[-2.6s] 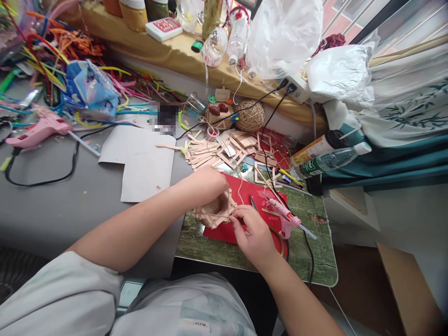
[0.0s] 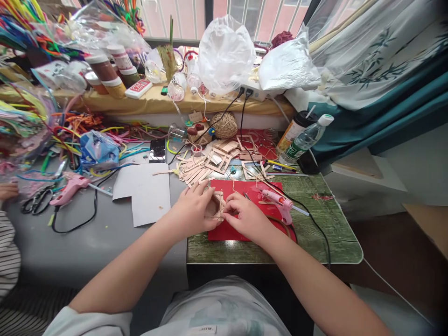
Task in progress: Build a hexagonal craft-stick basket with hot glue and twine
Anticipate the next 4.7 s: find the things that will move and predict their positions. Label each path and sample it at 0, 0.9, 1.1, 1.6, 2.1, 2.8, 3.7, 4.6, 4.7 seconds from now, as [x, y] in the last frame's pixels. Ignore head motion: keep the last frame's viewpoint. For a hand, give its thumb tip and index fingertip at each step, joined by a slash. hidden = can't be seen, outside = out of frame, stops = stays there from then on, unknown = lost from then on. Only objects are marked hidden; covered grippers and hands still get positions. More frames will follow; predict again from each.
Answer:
left hand: [220, 221]/[217, 192] [215, 219]/[219, 187] [212, 220]/[219, 187] [211, 219]/[219, 187] [211, 221]/[220, 186] [217, 215]/[221, 188] [216, 219]/[223, 189] stops
right hand: [224, 214]/[224, 217] [224, 212]/[223, 215] [226, 205]/[224, 208] [228, 192]/[226, 194] [227, 192]/[226, 194] [228, 193]/[228, 195] stops

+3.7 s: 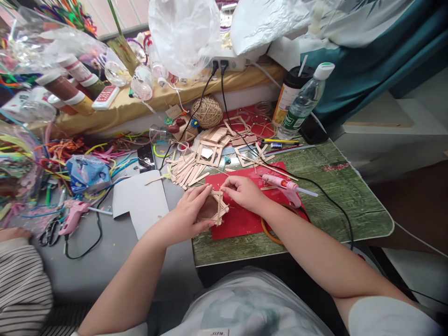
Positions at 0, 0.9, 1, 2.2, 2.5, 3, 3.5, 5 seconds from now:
hexagonal craft-stick basket: [212, 208] [212, 208] [212, 208] [212, 208] [214, 208] [214, 207] [216, 207] [207, 189]
left hand: [212, 222]/[213, 187] [209, 221]/[215, 188] [209, 221]/[215, 188] [203, 222]/[212, 187] [206, 222]/[214, 195] [210, 222]/[216, 205] [213, 224]/[219, 209] [210, 196]/[196, 173]
right hand: [222, 189]/[223, 192] [222, 189]/[224, 192] [222, 189]/[224, 193] [223, 190]/[222, 192] [226, 188]/[223, 190] [227, 190]/[228, 190] [230, 185]/[233, 188] [226, 188]/[220, 190]

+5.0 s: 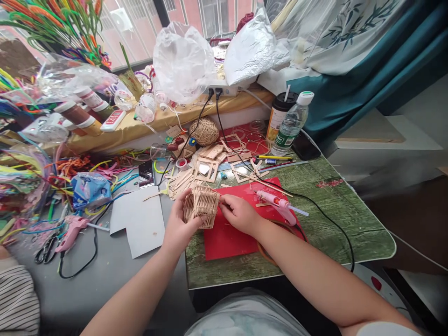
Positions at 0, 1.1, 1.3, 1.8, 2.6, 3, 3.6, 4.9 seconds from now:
hexagonal craft-stick basket: [201, 206] [196, 201] [198, 202] [201, 206] [203, 213] [198, 216] stops
strand of jute twine: [221, 202] [215, 216] [214, 220] [215, 219] [214, 224] [216, 220] stops
left hand: [203, 214]/[191, 190] [199, 212]/[191, 187] [201, 215]/[193, 188] [205, 218]/[196, 192] [207, 228]/[202, 197] [193, 202]/[196, 197] [193, 196]/[199, 198] [191, 195]/[197, 199]
right hand: [220, 206]/[214, 207] [217, 220]/[221, 224] [215, 223]/[223, 227] [218, 222]/[223, 226] [216, 228]/[218, 230] [217, 224]/[222, 228] stops

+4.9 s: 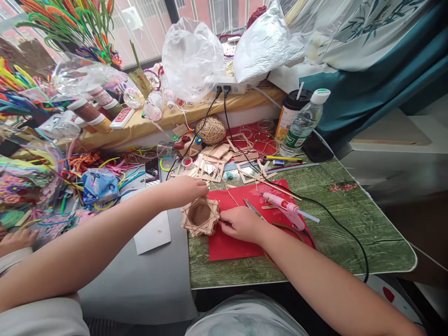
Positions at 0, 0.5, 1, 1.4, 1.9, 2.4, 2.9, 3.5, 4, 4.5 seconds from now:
hexagonal craft-stick basket: [200, 216] [208, 215] [208, 215] [209, 216] [209, 215] [212, 215] [213, 215] [211, 217] [209, 219] [203, 224]
strand of jute twine: [220, 219] [220, 220] [222, 220] [222, 225] [222, 229] [229, 228] [228, 229] [220, 219] [218, 214] [209, 212]
left hand: [196, 194]/[202, 198] [214, 232]/[209, 195] [218, 227]/[208, 196] [217, 227]/[207, 197] [214, 225]/[206, 196] [217, 227]/[210, 194] [216, 226]/[211, 194] [215, 228]/[210, 195] [212, 232]/[207, 197] [206, 239]/[204, 196]
right hand: [222, 224]/[225, 227] [222, 224]/[226, 227] [225, 224]/[226, 229] [226, 226]/[229, 233] [227, 234]/[231, 241] [235, 235]/[236, 240] [233, 237]/[233, 242] [222, 223]/[227, 228] [224, 218]/[227, 222] [210, 216]/[217, 217]

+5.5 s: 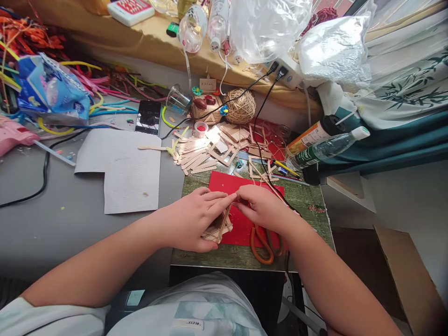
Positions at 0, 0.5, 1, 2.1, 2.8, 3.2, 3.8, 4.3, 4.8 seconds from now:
hexagonal craft-stick basket: [218, 224] [219, 221] [221, 222] [235, 248] [221, 244] [227, 234] [202, 201] [204, 198] [206, 195]
strand of jute twine: [237, 196] [232, 201] [234, 201] [254, 223] [255, 230] [248, 216] [234, 221] [233, 220] [236, 215]
left hand: [218, 246]/[239, 196] [213, 240]/[234, 203] [213, 237]/[236, 204] [207, 274]/[238, 221] [204, 268]/[231, 253] [216, 274]/[218, 201] [195, 219]/[196, 191] [198, 213]/[197, 195] [202, 206]/[200, 187]
right hand: [237, 204]/[238, 208] [234, 204]/[233, 207] [234, 204]/[233, 206] [258, 228]/[252, 230] [258, 235]/[255, 237] [254, 227]/[247, 224] [243, 233]/[233, 230] [239, 232]/[230, 233] [241, 226]/[233, 229]

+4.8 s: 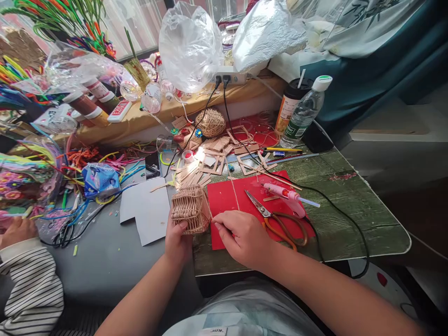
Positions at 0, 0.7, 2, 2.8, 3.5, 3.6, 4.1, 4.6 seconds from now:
hexagonal craft-stick basket: [190, 210] [195, 201] [189, 206] [206, 205] [204, 204] [205, 204] [208, 211] [210, 215]
strand of jute twine: [211, 218] [219, 212] [221, 213] [219, 217] [219, 217] [219, 218] [219, 227] [224, 226]
left hand: [187, 219]/[186, 205] [197, 211]/[184, 181] [174, 202]/[185, 194] [206, 209]/[202, 186] [207, 217]/[198, 183] [208, 218]/[199, 184] [210, 228]/[209, 193] [212, 232]/[210, 198]
right hand: [218, 226]/[212, 230] [226, 217]/[223, 223] [230, 220]/[229, 229] [223, 221]/[222, 230] [224, 224]/[219, 227] [223, 224]/[219, 229] [224, 231]/[224, 238] [233, 232]/[230, 237]

